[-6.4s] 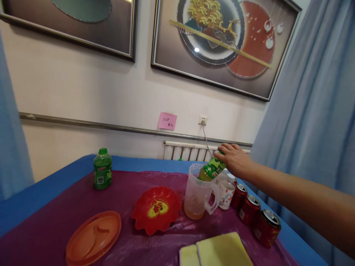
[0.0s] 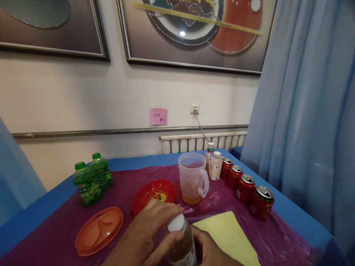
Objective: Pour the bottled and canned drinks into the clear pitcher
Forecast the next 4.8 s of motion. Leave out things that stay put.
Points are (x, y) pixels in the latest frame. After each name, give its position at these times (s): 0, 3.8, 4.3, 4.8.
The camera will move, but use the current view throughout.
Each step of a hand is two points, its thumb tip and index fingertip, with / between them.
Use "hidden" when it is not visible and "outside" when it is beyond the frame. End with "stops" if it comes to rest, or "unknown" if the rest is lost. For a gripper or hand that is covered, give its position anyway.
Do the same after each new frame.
clear bottle with pink and blue patterned label: (181, 245) (188, 155) (195, 154) (190, 156)
white bottle cap: (176, 224) hidden hidden (128, 230)
right hand: outside/(171, 238) (188, 154)/(180, 156) (200, 151)/(191, 151) (187, 176)/(192, 159)

